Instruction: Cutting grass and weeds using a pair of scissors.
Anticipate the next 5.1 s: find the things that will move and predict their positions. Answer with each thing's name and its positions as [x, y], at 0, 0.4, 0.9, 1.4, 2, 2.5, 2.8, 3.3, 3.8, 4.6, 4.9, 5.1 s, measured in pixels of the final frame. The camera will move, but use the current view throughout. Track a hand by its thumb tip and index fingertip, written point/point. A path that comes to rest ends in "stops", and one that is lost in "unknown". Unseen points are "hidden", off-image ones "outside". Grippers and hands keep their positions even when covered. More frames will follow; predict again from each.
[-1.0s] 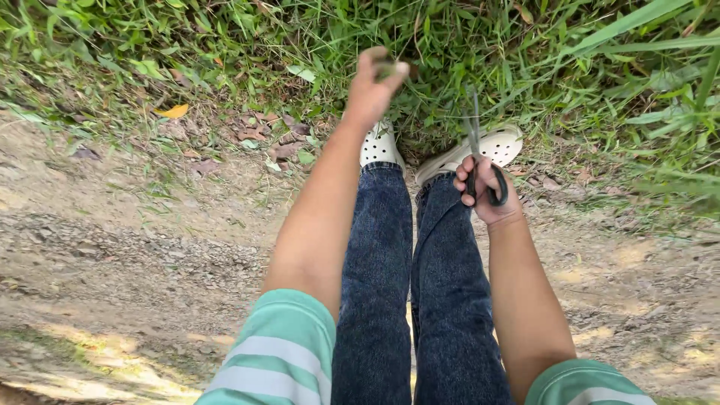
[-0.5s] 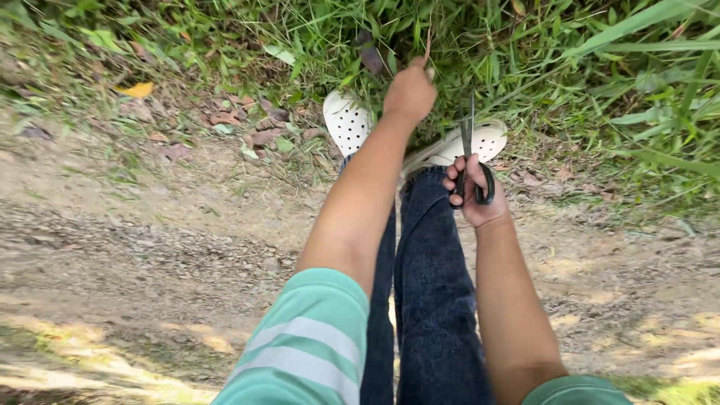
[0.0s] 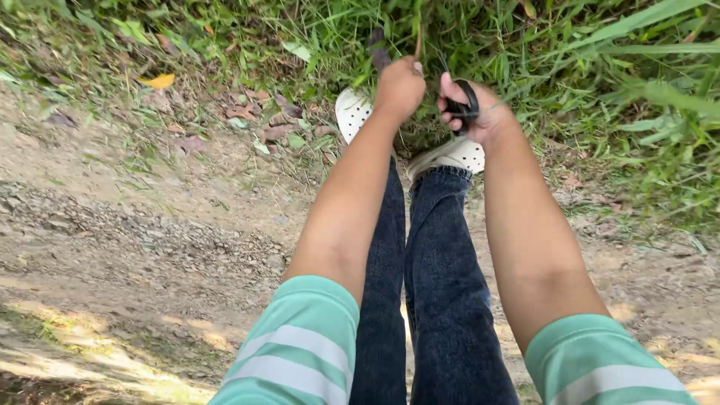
black-handled scissors: [454, 92] [465, 144] [404, 81] [425, 172] [480, 156] [453, 137] [417, 111] [416, 155] [448, 139] [407, 105] [398, 100] [411, 135]
thin dry brown stalk: [419, 39] [414, 30] [387, 70] [356, 74] [315, 80] [315, 80] [315, 80] hidden hidden hidden hidden hidden
grass tuft with brown leaf: hidden hidden hidden hidden hidden [358, 73] [366, 103] [363, 110] [171, 137] stops
green grass tuft: hidden hidden hidden hidden hidden hidden hidden hidden hidden [370, 79] [355, 84] [349, 83]
left hand: [419, 67]/[418, 70] [410, 63]/[409, 66] [383, 105]/[384, 103] [320, 122]/[279, 105] [435, 121]/[454, 102] [386, 105]/[389, 97] [382, 129]/[386, 117] [357, 141]/[357, 134] [352, 113]/[345, 71] [376, 94]/[378, 99] [372, 101]/[373, 105] [367, 121]/[368, 122]
right hand: [450, 77]/[447, 97] [466, 148]/[463, 158] [397, 85]/[402, 99] [404, 191]/[415, 170] [447, 170]/[476, 172] [453, 159]/[463, 138] [434, 123]/[427, 108] [415, 172]/[430, 163] [443, 163]/[457, 146] [417, 130]/[418, 102] [411, 120]/[409, 102] [412, 154]/[421, 142]

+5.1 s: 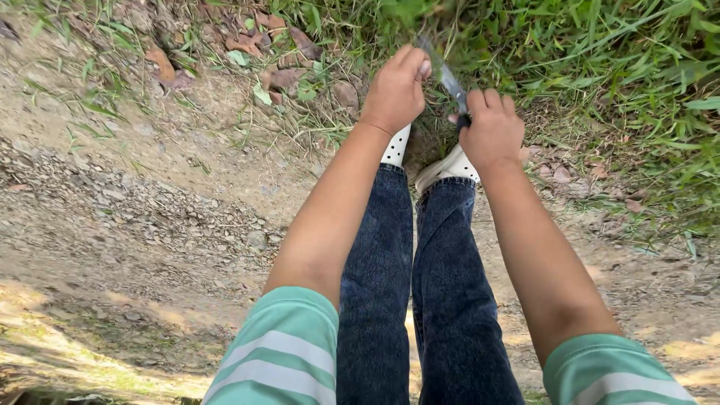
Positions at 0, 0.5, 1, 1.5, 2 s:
black-handled scissors: [459, 97] [476, 87] [475, 86] [439, 19] [427, 72]
green grass tuft: hidden hidden [421, 18] [400, 15] [401, 35]
left hand: [422, 68]/[422, 69] [316, 22]/outside [405, 24]/[410, 12] [385, 20]/[393, 6] [421, 30]/[419, 39]
right hand: [455, 120]/[471, 106] [461, 113]/[488, 96] [477, 112]/[486, 82] [436, 54]/[447, 19] [435, 114]/[438, 63]

